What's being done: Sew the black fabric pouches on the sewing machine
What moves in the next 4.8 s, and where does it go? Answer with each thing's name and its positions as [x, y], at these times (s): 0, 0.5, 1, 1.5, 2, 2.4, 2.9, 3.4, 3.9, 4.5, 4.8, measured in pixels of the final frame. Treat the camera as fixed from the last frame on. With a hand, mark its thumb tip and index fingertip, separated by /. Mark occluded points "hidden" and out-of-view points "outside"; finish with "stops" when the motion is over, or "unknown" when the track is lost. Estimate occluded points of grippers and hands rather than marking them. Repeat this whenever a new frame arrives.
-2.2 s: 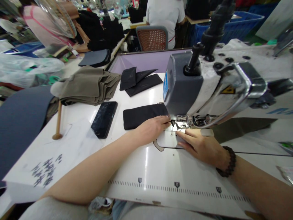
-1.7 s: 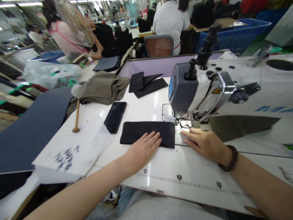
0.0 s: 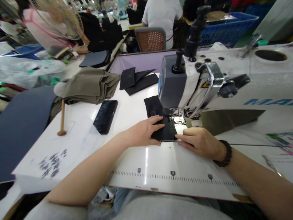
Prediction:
left hand: [160, 144]/[163, 124] [161, 128]/[165, 125] [154, 129]/[168, 119] [154, 132]/[170, 128] [156, 134]/[169, 129] [156, 133]/[169, 128] stops
right hand: [180, 142]/[176, 138] [176, 151]/[171, 142] [172, 144]/[173, 134] [171, 145]/[177, 138] [174, 144]/[176, 139] [174, 144]/[174, 138] [174, 142]/[174, 137] stops

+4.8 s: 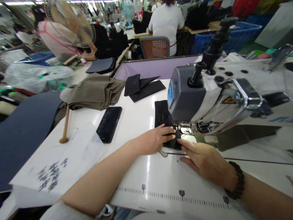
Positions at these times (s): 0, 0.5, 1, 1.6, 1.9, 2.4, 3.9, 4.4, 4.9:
left hand: [163, 142]/[175, 137] [171, 147]/[177, 145] [170, 147]/[179, 147] [173, 147]/[177, 144] [172, 143]/[178, 143] [170, 139]/[175, 141] [174, 150]/[176, 148] [174, 150]/[175, 148] [174, 143]/[176, 141]
right hand: [183, 154]/[181, 148] [185, 158]/[180, 150] [189, 158]/[187, 156] [187, 159]/[184, 153] [184, 163]/[180, 152] [184, 164]/[182, 152] [189, 159]/[189, 154] [184, 158]/[180, 147] [182, 151]/[179, 138]

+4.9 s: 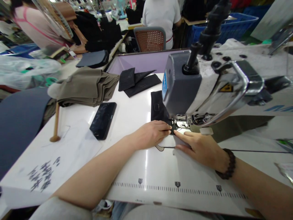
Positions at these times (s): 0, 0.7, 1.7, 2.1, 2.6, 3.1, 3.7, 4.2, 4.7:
black fabric pouch with stitched rectangle: [162, 113] [160, 106] [157, 106] [151, 141] [150, 142] [151, 139] [151, 138] [152, 138] [150, 129]
left hand: [169, 137]/[172, 135] [167, 128]/[171, 127] [168, 129]/[171, 125] [172, 155]/[174, 143] [171, 156]/[176, 150] [170, 149]/[172, 141] [174, 152]/[175, 148] [174, 155]/[176, 150] [172, 145]/[174, 140]
right hand: [178, 144]/[175, 132] [178, 142]/[174, 130] [177, 143]/[176, 130] [184, 149]/[178, 141] [184, 157]/[181, 151] [183, 149]/[179, 139] [184, 150]/[181, 144] [183, 155]/[181, 151] [180, 149]/[177, 140]

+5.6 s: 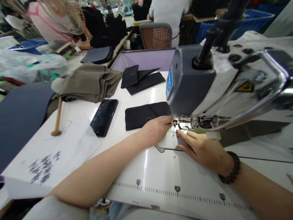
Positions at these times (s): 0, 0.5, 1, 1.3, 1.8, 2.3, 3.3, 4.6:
black fabric pouch with stitched rectangle: [149, 116] [147, 115] [158, 67] hidden hidden hidden hidden hidden
black fabric pouch piece with olive backing: hidden hidden hidden hidden hidden hidden [169, 175] [166, 162]
left hand: [171, 129]/[174, 127] [168, 129]/[169, 125] [161, 130]/[163, 125] [165, 175]/[173, 169] [163, 178]/[174, 173] [170, 185]/[181, 177] [137, 181]/[145, 176] [137, 160]/[140, 150]
right hand: [179, 145]/[178, 132] [181, 145]/[178, 133] [197, 146]/[192, 139] [247, 141]/[243, 142] [231, 144]/[228, 148] outside/[292, 168] [207, 199]/[200, 190] [191, 177]/[190, 163]

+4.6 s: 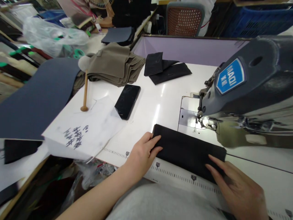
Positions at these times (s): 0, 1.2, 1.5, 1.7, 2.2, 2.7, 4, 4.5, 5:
black fabric pouch piece with olive backing: [188, 152] [188, 152] [189, 152] [186, 151] [184, 148] [184, 148] [185, 149] [183, 149] [186, 124]
left hand: [159, 145]/[162, 137] [161, 145]/[162, 134] [161, 145]/[161, 133] [160, 144]/[161, 134] [164, 142]/[161, 133] [164, 142]/[161, 134] [184, 156]/[182, 137] [166, 146]/[163, 124] [186, 131]/[182, 115]

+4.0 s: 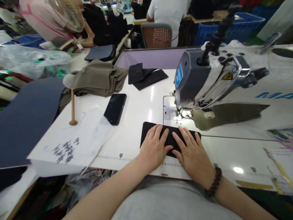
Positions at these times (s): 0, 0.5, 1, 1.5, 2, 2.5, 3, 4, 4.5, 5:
black fabric pouch piece with olive backing: [171, 140] [169, 140] [168, 118] [170, 112] [170, 111] [170, 111] [170, 111] [168, 99] [167, 97] [156, 105]
left hand: [171, 146]/[167, 130] [155, 142]/[149, 123] [169, 124]/[164, 112] [178, 123]/[177, 113] [178, 123]/[177, 112] [178, 122]/[176, 113] [175, 127]/[176, 124] [175, 120]/[175, 117] [174, 118]/[174, 115] [176, 123]/[173, 119]
right hand: [174, 149]/[173, 134] [175, 149]/[173, 134] [187, 135]/[183, 130] [185, 132]/[179, 126] [185, 130]/[180, 125] [185, 130]/[180, 125] [185, 133]/[181, 129] [183, 127]/[180, 119] stops

